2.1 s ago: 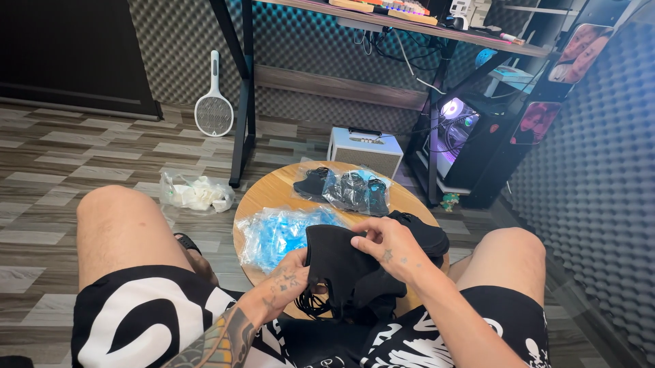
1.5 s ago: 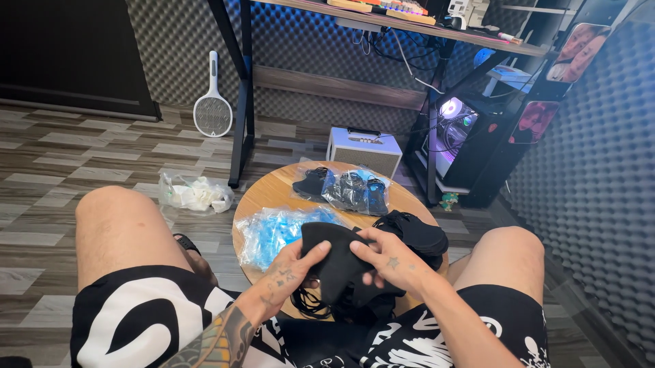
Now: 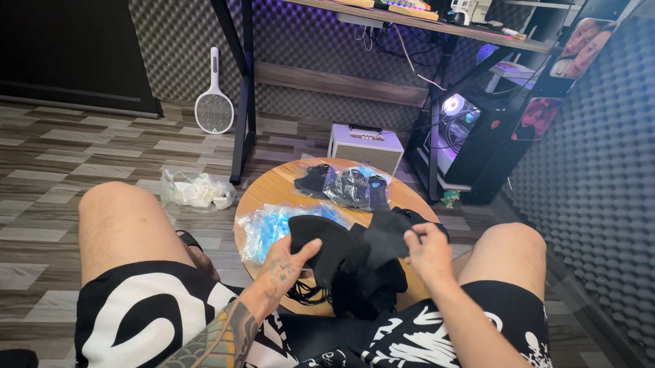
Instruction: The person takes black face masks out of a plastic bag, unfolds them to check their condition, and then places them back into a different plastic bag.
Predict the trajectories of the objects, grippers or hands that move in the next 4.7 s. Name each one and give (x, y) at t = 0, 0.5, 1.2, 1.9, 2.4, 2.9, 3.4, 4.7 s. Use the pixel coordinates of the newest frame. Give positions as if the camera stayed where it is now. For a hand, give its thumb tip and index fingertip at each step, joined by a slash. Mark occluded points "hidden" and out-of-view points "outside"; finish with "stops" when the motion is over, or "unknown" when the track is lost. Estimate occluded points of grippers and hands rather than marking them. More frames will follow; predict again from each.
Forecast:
stack of black face masks: (321, 250) (334, 255) (337, 256) (339, 259) (336, 258) (337, 259) (337, 256) (317, 244)
left hand: (325, 239)/(318, 240) (325, 260)/(333, 245) (337, 254)/(342, 250) (333, 241)/(342, 245) (305, 212)/(324, 209) (312, 214)/(331, 211) (331, 249)/(337, 255) (311, 238)/(318, 241)
right hand: (408, 234)/(413, 230) (357, 232)/(360, 237) (354, 244)/(367, 244) (356, 241)/(354, 239) (354, 249)/(351, 250) (356, 248)/(358, 254) (366, 228)/(361, 245) (395, 240)/(395, 236)

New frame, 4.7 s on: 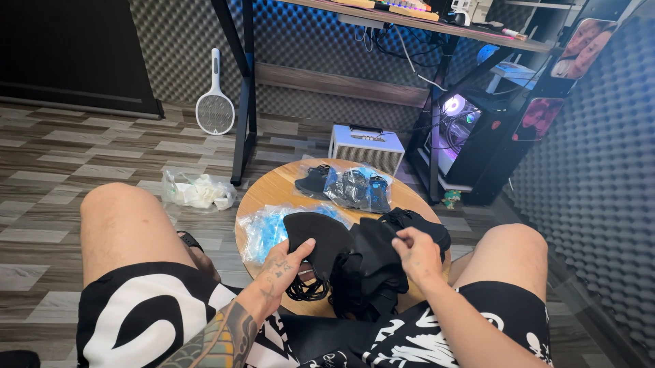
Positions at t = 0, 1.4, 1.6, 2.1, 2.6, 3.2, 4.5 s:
stack of black face masks: (318, 245) (333, 247) (336, 251) (330, 250) (311, 242) (303, 243) (348, 232)
left hand: (312, 240)/(318, 242) (328, 237)/(337, 237) (327, 233)/(330, 226) (329, 239)/(336, 237) (307, 232)/(302, 236) (298, 232)/(292, 237) (347, 214)/(351, 223)
right hand: (396, 241)/(396, 237) (352, 228)/(350, 230) (354, 234)/(356, 239) (351, 234)/(350, 239) (386, 269)/(399, 258) (399, 236)/(400, 235) (388, 198)/(370, 211)

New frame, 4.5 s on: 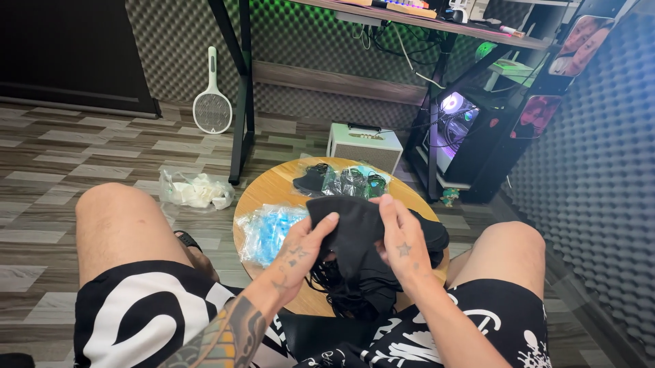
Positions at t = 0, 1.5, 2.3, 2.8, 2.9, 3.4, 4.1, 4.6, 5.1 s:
stack of black face masks: (346, 231) (388, 258) (396, 253) (397, 246) (395, 242) (374, 217) (396, 232) (446, 221) (413, 150)
clear plastic bag: hidden hidden hidden (283, 231) (281, 229) (355, 174) (345, 200) (323, 198) (338, 204)
left hand: (344, 212)/(348, 222) (348, 221)/(340, 214) (264, 244)/(256, 243) (283, 243)/(265, 246) (279, 247)/(268, 242) (364, 199)/(347, 208) (313, 166)/(316, 157) (320, 184)/(323, 149) (347, 190)/(356, 143)
right hand: (386, 196)/(367, 209) (397, 233)/(396, 237) (396, 231)/(404, 243) (398, 224)/(403, 236) (397, 222)/(402, 232) (365, 191)/(376, 194) (387, 224)/(387, 226) (452, 196)/(446, 191) (406, 135)/(409, 140)

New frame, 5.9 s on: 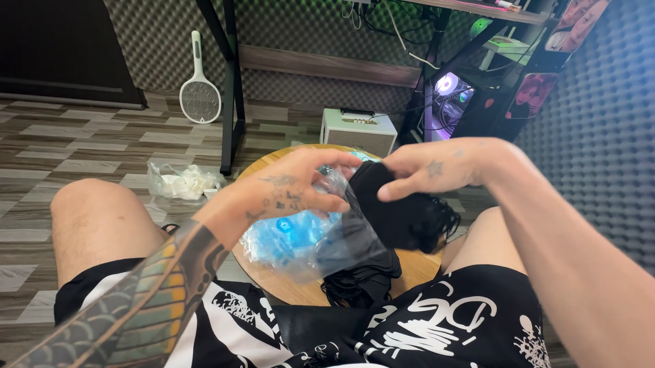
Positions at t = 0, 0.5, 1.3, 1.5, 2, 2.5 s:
stack of black face masks: (397, 209) (378, 225) (340, 231) (345, 233) (344, 245) (329, 215)
clear plastic bag: (319, 227) (318, 244) (337, 230) (343, 231) (348, 235) (329, 206)
left hand: (347, 209)/(361, 164) (359, 220)/(374, 170) (357, 182)/(339, 135) (335, 213)/(330, 189) (343, 219)/(339, 198) (320, 189)/(310, 180)
right hand: (362, 200)/(378, 208) (363, 207)/(378, 214) (355, 205)/(358, 198) (355, 195)/(354, 194) (354, 201)/(344, 204) (425, 163)/(415, 165)

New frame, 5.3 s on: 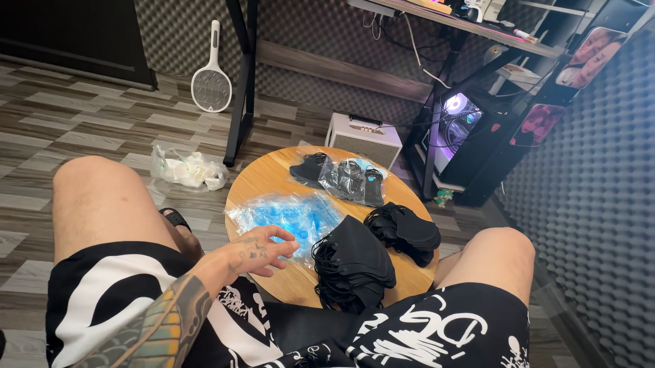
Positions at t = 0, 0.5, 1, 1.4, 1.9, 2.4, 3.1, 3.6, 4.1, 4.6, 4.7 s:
small stack of black face masks: hidden hidden hidden hidden hidden hidden (376, 239) (322, 249) (312, 247) (303, 236) (302, 235)
left hand: (298, 246)/(293, 241) (298, 253)/(292, 253) (315, 255)/(308, 250) (357, 241)/(341, 208) (360, 269)/(349, 228) (326, 244)/(318, 222) (311, 247)/(313, 242) (319, 242)/(327, 246) (309, 236)/(303, 238) (298, 231)/(295, 232) (295, 232)/(290, 227)

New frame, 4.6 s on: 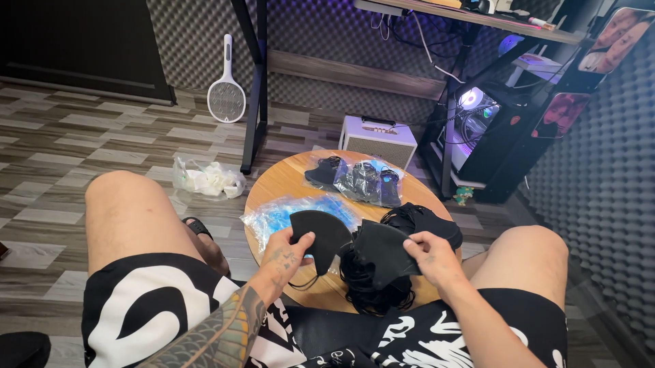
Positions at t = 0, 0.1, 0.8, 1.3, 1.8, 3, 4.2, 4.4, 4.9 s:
small stack of black face masks: (320, 237) (318, 236) (345, 250) (345, 257) (329, 250) (324, 245) (342, 250) (339, 246) (343, 251)
left hand: (314, 232)/(312, 233) (312, 233)/(306, 228) (342, 232)/(346, 239) (344, 239)/(347, 247) (322, 236)/(325, 242) (319, 232)/(316, 231) (340, 230)/(340, 234) (333, 228)/(336, 232) (322, 211)/(326, 210)
right hand: (402, 244)/(404, 241) (405, 238)/(401, 237) (361, 234)/(365, 224) (356, 237)/(360, 244) (390, 266)/(399, 250) (425, 226)/(421, 221) (362, 237)/(362, 236) (361, 240)/(362, 235) (369, 245)/(365, 243)

